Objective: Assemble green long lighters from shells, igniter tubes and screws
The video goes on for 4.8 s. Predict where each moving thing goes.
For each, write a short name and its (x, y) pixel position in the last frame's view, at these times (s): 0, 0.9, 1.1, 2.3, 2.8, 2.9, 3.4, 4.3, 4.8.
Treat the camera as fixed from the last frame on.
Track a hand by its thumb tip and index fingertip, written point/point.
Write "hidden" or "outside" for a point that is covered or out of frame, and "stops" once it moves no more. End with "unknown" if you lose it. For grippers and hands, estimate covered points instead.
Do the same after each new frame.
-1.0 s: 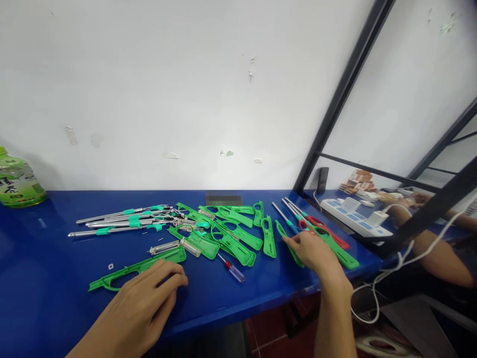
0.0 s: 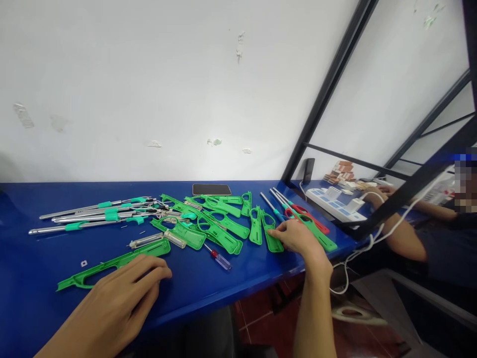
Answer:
long green lighter shell half: (256, 227) (253, 224) (251, 224) (169, 298) (165, 290) (166, 289) (167, 286) (164, 293) (168, 290)
metal igniter tube with teal collar and wires: hidden hidden hidden hidden hidden hidden (78, 195) (85, 305) (84, 312)
left hand: (159, 278)/(172, 276) (160, 280)/(172, 277) (160, 279)/(172, 276) (68, 244)/(87, 241) (114, 222)/(113, 212) (114, 222)/(113, 212) (73, 202)/(81, 196) (90, 308)/(109, 291) (90, 316)/(109, 300)
right hand: (271, 233)/(274, 230) (255, 226)/(261, 224) (255, 225)/(261, 223) (185, 275)/(186, 288) (173, 307)/(162, 276) (176, 300)/(164, 275) (181, 295)/(171, 279) (187, 294)/(167, 262) (187, 293)/(170, 270)

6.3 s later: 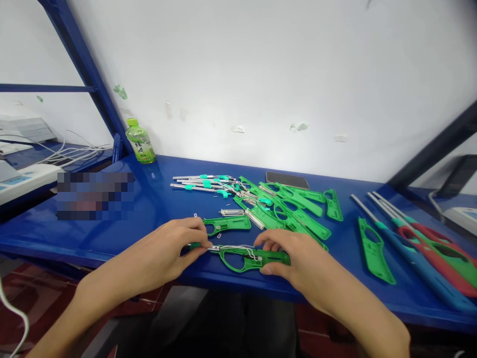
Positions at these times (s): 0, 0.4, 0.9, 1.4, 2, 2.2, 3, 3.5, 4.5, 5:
left hand: (210, 246)/(212, 255) (210, 246)/(212, 256) (211, 248)/(212, 251) (210, 245)/(210, 252) (213, 244)/(211, 254) (214, 243)/(211, 254) (211, 197)/(213, 198) (222, 192)/(220, 186) (225, 244)/(229, 251) (229, 245)/(233, 255)
right hand: (266, 266)/(255, 250) (264, 266)/(254, 248) (265, 267)/(255, 248) (260, 267)/(258, 259) (255, 259)/(257, 265) (254, 267)/(257, 270) (253, 266)/(254, 267) (256, 268)/(252, 265) (257, 265)/(256, 266) (257, 264)/(254, 266)

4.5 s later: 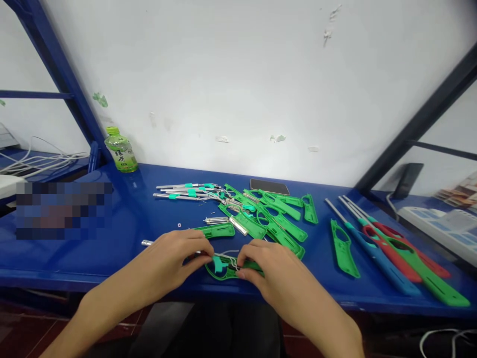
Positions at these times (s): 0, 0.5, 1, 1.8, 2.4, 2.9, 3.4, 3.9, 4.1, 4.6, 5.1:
long green lighter shell half: (234, 267) (236, 268) (235, 267) (235, 267) (235, 269) (235, 270) (235, 272) (233, 276) (233, 274) (235, 281) (232, 277)
metal igniter tube with teal collar and wires: (183, 252) (183, 251) (182, 251) (184, 248) (188, 245) (188, 245) (187, 246) (189, 243) (188, 244) (191, 243) (181, 250)
left hand: (209, 253)/(213, 260) (213, 255)/(217, 264) (209, 254)/(216, 263) (216, 249)/(220, 257) (208, 249)/(223, 257) (205, 248)/(220, 259) (216, 268)/(221, 267) (212, 267)/(219, 269) (213, 269)/(219, 270) (215, 271)/(221, 272) (212, 271)/(215, 273)
right hand: (241, 272)/(239, 273) (240, 271)/(238, 273) (240, 270)/(237, 273) (240, 271)/(240, 275) (237, 276)/(238, 279) (236, 275)/(242, 285) (238, 275)/(241, 286) (232, 282)/(236, 280) (233, 281)/(238, 283) (230, 283)/(236, 285) (232, 276)/(240, 282)

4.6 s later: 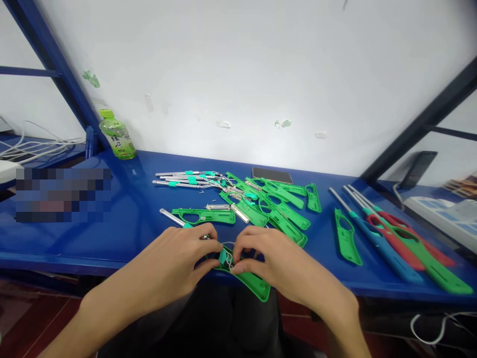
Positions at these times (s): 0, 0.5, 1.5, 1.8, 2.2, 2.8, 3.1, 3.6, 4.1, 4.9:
long green lighter shell half: (236, 266) (233, 263) (233, 258) (232, 258) (232, 256) (231, 256) (231, 256) (231, 256) (232, 259) (236, 261)
metal igniter tube with teal collar and wires: (192, 230) (181, 237) (180, 238) (179, 238) (176, 241) (173, 243) (174, 242) (174, 243) (178, 240) (181, 242)
left hand: (216, 257)/(222, 258) (213, 257)/(216, 259) (207, 242)/(214, 247) (205, 243)/(212, 246) (206, 243)/(207, 248) (205, 242)/(205, 250) (206, 242)/(204, 250) (206, 243)/(205, 253) (209, 246)/(211, 252) (208, 250)/(216, 260)
right hand: (231, 269)/(236, 271) (233, 262)/(240, 267) (228, 235)/(223, 240) (225, 230)/(222, 235) (223, 226)/(220, 230) (221, 223)/(219, 225) (221, 223)/(219, 226) (221, 226)/(218, 229) (231, 244)/(227, 250) (235, 244)/(229, 245)

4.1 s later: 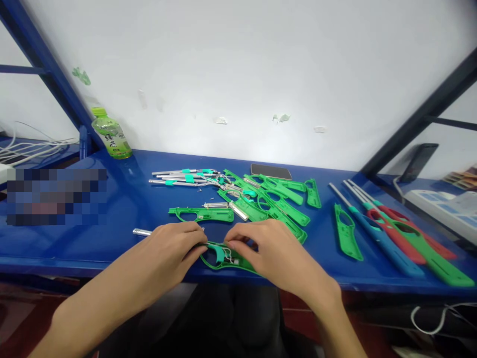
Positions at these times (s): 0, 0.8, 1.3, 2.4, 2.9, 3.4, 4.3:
left hand: (207, 245)/(209, 251) (206, 249)/(215, 259) (217, 264)/(217, 259) (216, 264)/(215, 268) (215, 264)/(217, 259) (216, 265)/(218, 262) (215, 260)/(214, 268)
right hand: (229, 243)/(225, 249) (234, 242)/(227, 244) (232, 242)/(226, 245) (236, 244)/(229, 249) (235, 242)/(229, 245) (242, 250)/(237, 254) (240, 258)/(236, 255)

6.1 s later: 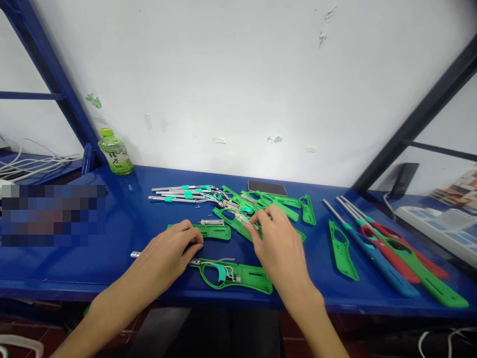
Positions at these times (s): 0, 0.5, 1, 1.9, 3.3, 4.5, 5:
clear fuel tank: (244, 220) (250, 224) (250, 232) (230, 246) (210, 255) (254, 260) (254, 260)
left hand: (197, 240)/(199, 249) (208, 231)/(210, 236) (216, 237)/(213, 241) (213, 237)/(170, 250) (208, 245)/(162, 258) (232, 259)/(238, 264) (231, 257)/(238, 264)
right hand: (248, 224)/(252, 228) (253, 230)/(247, 223) (244, 233)/(235, 235) (231, 249)/(222, 243) (225, 257)/(207, 248) (254, 263)/(244, 262) (252, 262)/(243, 264)

